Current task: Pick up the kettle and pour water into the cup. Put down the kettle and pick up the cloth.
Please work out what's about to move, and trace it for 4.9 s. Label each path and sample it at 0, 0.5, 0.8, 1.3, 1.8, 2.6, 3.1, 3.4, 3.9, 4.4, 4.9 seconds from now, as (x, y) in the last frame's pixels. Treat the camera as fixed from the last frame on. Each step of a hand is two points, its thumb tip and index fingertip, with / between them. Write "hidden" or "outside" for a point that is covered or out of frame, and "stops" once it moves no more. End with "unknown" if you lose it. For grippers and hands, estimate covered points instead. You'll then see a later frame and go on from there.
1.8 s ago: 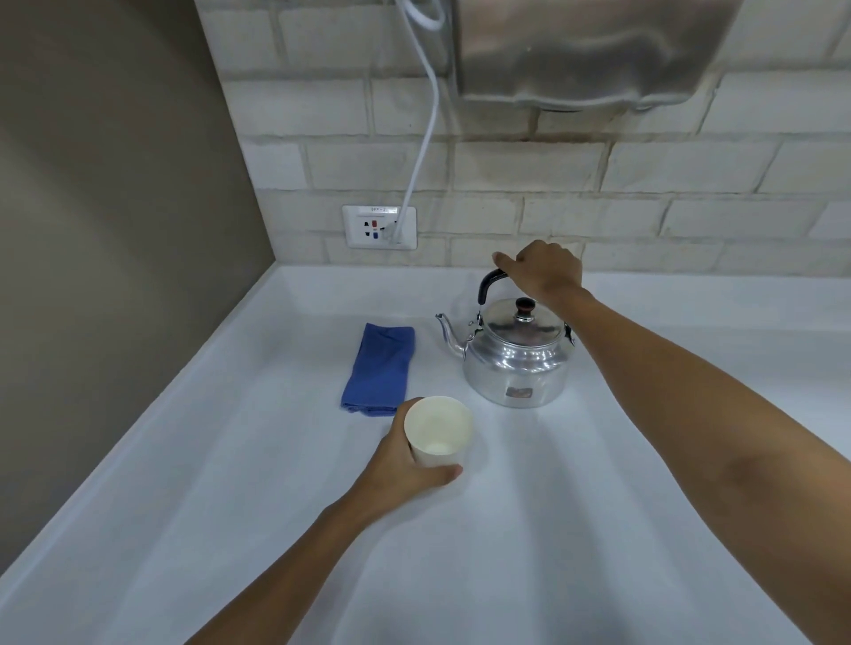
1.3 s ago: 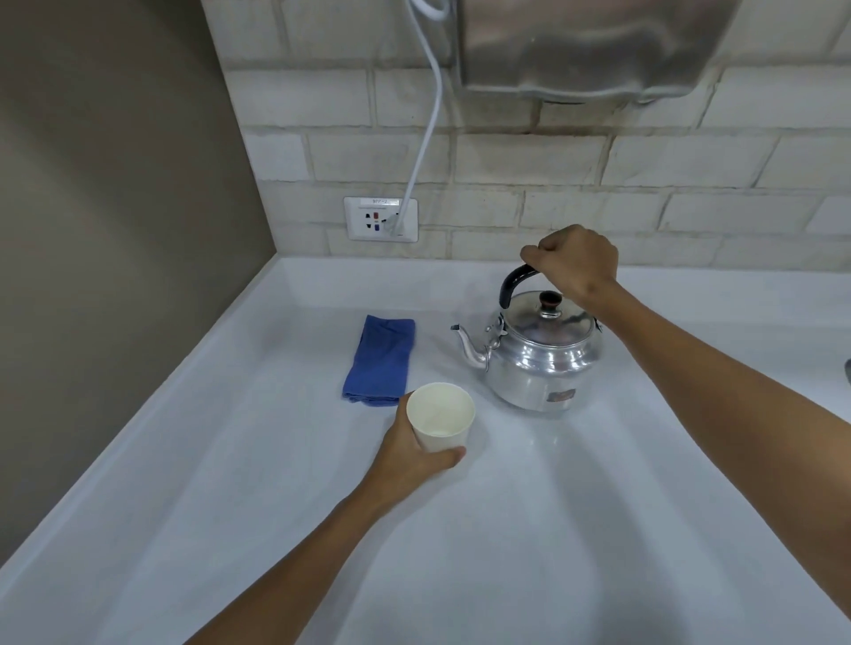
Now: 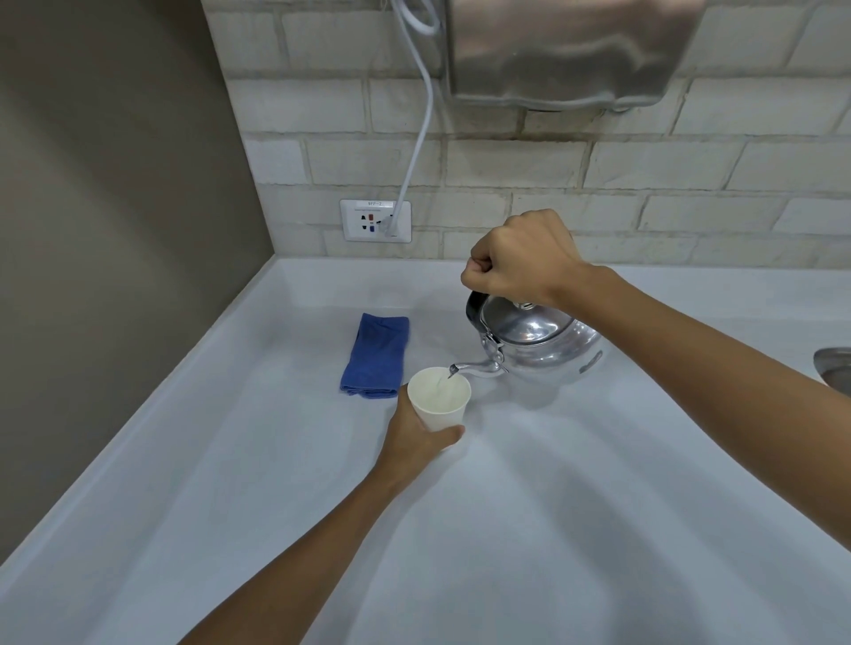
silver kettle with black handle: (539, 332) (542, 328) (542, 325) (540, 323) (544, 319) (547, 318) (549, 318) (550, 319) (549, 346) (506, 331) (502, 334)
right hand: (487, 264)/(513, 264) (486, 260)/(512, 263) (484, 259)/(510, 262) (482, 259)/(504, 264) (480, 253)/(505, 261) (482, 253)/(505, 263) (485, 252)/(509, 259) (487, 251)/(511, 257) (514, 247)/(546, 254) (508, 245)/(526, 256) (496, 246)/(511, 264)

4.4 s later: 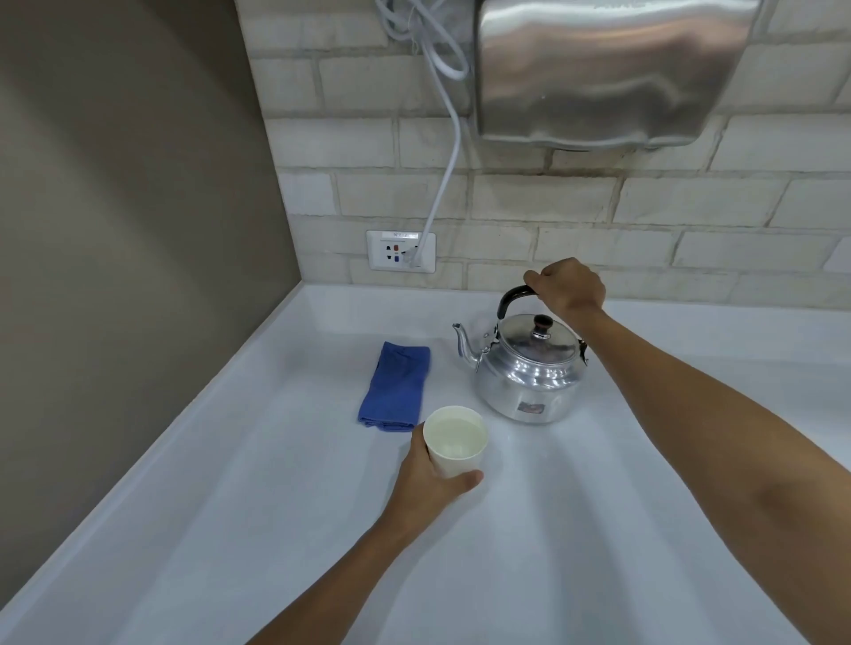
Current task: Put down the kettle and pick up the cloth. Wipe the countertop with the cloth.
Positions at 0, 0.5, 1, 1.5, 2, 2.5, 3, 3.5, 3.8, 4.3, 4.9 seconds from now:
folded blue cloth: (396, 387) (396, 387) (398, 385) (406, 390) (377, 429) (323, 497) (442, 631) (335, 589) (486, 630) (503, 630) (544, 497)
left hand: (483, 474)/(442, 422) (482, 481)/(445, 423) (398, 412)/(390, 373) (423, 382)/(419, 357) (390, 421)/(397, 388) (334, 484)/(336, 439) (475, 636)/(460, 588) (362, 564)/(345, 509) (525, 617)/(502, 551) (358, 482)/(342, 443) (357, 486)/(338, 447)
right hand: (534, 281)/(552, 293) (521, 281)/(537, 300) (522, 458)/(534, 442) (514, 458)/(534, 450) (513, 458)/(533, 442) (514, 463)/(534, 441) (514, 460)/(532, 435) (515, 461)/(532, 438) (516, 460)/(532, 436) (456, 586)/(477, 544) (513, 466)/(516, 426)

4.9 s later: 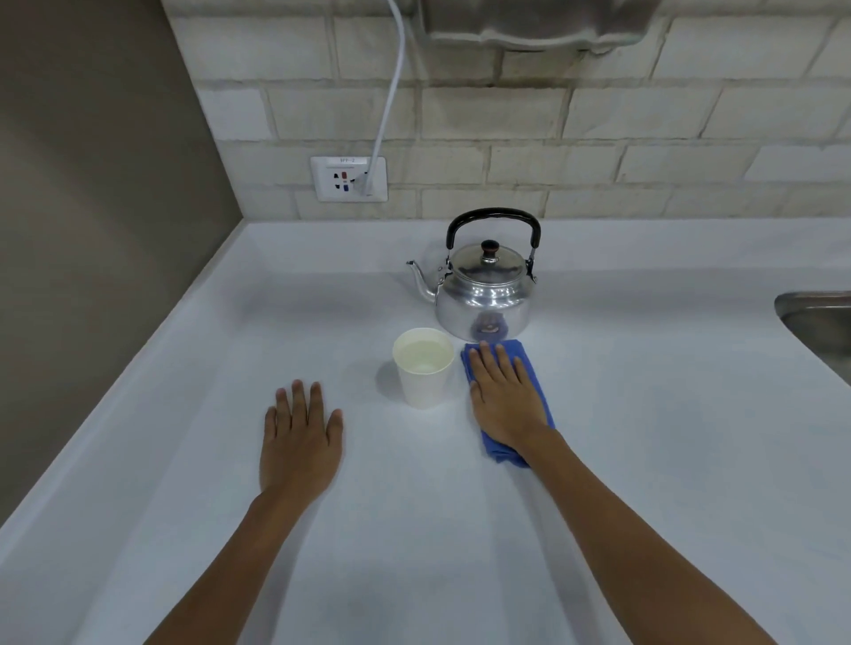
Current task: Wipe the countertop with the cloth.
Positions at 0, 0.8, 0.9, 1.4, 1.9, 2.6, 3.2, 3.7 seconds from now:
folded blue cloth: (507, 402) (564, 400) (565, 403) (440, 517) (439, 516) (355, 420) (349, 369) (364, 321)
left hand: (331, 414)/(307, 381) (331, 412)/(307, 380) (333, 413)/(309, 379) (331, 409)/(306, 377) (475, 517)/(446, 487) (379, 408)/(376, 370) (367, 359)/(366, 330) (381, 312)/(379, 289)
right hand: (477, 379)/(478, 343) (544, 380)/(537, 346) (538, 384)/(539, 348) (429, 452)/(429, 404) (482, 384)/(486, 353) stops

